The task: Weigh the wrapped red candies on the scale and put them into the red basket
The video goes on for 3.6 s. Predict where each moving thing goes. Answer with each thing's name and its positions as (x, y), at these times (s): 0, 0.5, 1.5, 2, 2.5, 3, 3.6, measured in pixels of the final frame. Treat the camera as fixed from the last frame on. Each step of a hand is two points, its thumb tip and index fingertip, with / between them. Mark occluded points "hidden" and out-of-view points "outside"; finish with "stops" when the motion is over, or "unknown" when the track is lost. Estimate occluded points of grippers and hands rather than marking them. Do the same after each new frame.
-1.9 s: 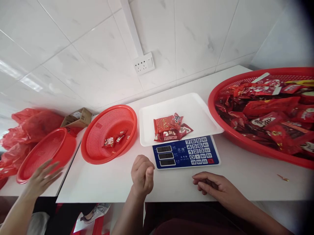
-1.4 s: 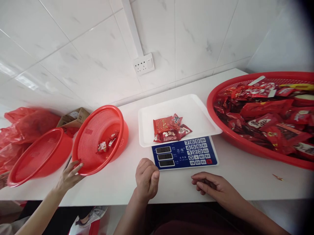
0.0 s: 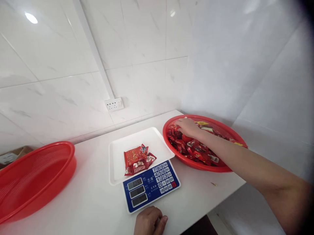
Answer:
red plastic basket: (35, 180) (35, 180) (35, 180) (35, 180) (35, 180) (35, 180) (40, 174)
small orange-red candy: hidden (168, 129) (138, 163) stops
left hand: (165, 214)/(162, 221) (163, 216)/(164, 222) (165, 218)/(165, 222) (158, 218)/(159, 223) (130, 173)/(131, 170) (128, 172)/(128, 172) (67, 177)/(52, 174)
right hand: (179, 128)/(176, 127) (168, 129)/(168, 130) (169, 213)/(166, 214) (164, 209)/(165, 217) stops

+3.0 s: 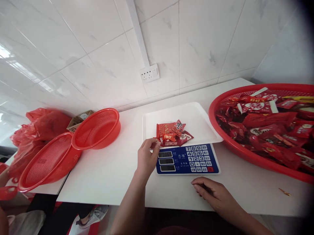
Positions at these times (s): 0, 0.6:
left hand: (158, 143)/(159, 143) (113, 135)/(104, 131)

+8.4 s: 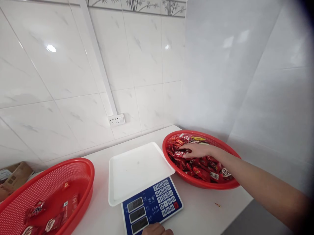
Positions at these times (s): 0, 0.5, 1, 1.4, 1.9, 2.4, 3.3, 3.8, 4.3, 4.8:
large red candy packet: (181, 154) (192, 149) (184, 145) (145, 163) (144, 169) stops
right hand: (184, 157)/(178, 149) (191, 147)/(190, 146) (182, 139)/(181, 142) (142, 157)/(141, 156) (147, 177)/(146, 169) (175, 148)/(175, 147) (198, 155)/(192, 155) (192, 154)/(185, 148) (204, 172)/(195, 172) (174, 162)/(171, 150)

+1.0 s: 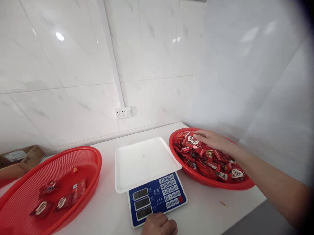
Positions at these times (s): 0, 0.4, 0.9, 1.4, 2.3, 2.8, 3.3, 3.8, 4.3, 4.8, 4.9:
large red candy packet: (193, 141) (152, 156) (150, 162) stops
right hand: (192, 135)/(191, 138) (150, 150)/(148, 149) (153, 169)/(152, 161) (184, 144)/(183, 142) (209, 153)/(202, 152) (202, 151)/(194, 145) (213, 170)/(203, 170) (181, 158)/(177, 146) (186, 151)/(185, 153) unknown

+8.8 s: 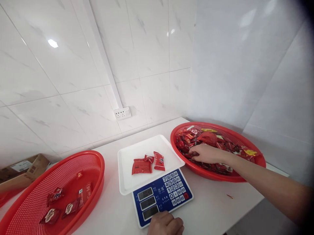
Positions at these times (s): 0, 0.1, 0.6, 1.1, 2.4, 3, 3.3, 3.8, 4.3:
red candy packet with gold print: hidden hidden (192, 149) (173, 155) (151, 166) stops
small bright red candy: hidden hidden hidden hidden hidden hidden (188, 138) (191, 139) (152, 152)
left hand: (180, 223)/(181, 226) (180, 223)/(180, 225) (179, 222)/(180, 224) (181, 227)/(181, 227) (183, 230)/(184, 230) (180, 226)/(183, 228) stops
right hand: (194, 157)/(192, 159) (195, 152)/(192, 156) (193, 149)/(192, 152) (173, 148)/(168, 148) (199, 166)/(196, 160) (188, 141)/(184, 136) (187, 141)/(187, 138) (188, 139)/(191, 143) (151, 154)/(148, 148)

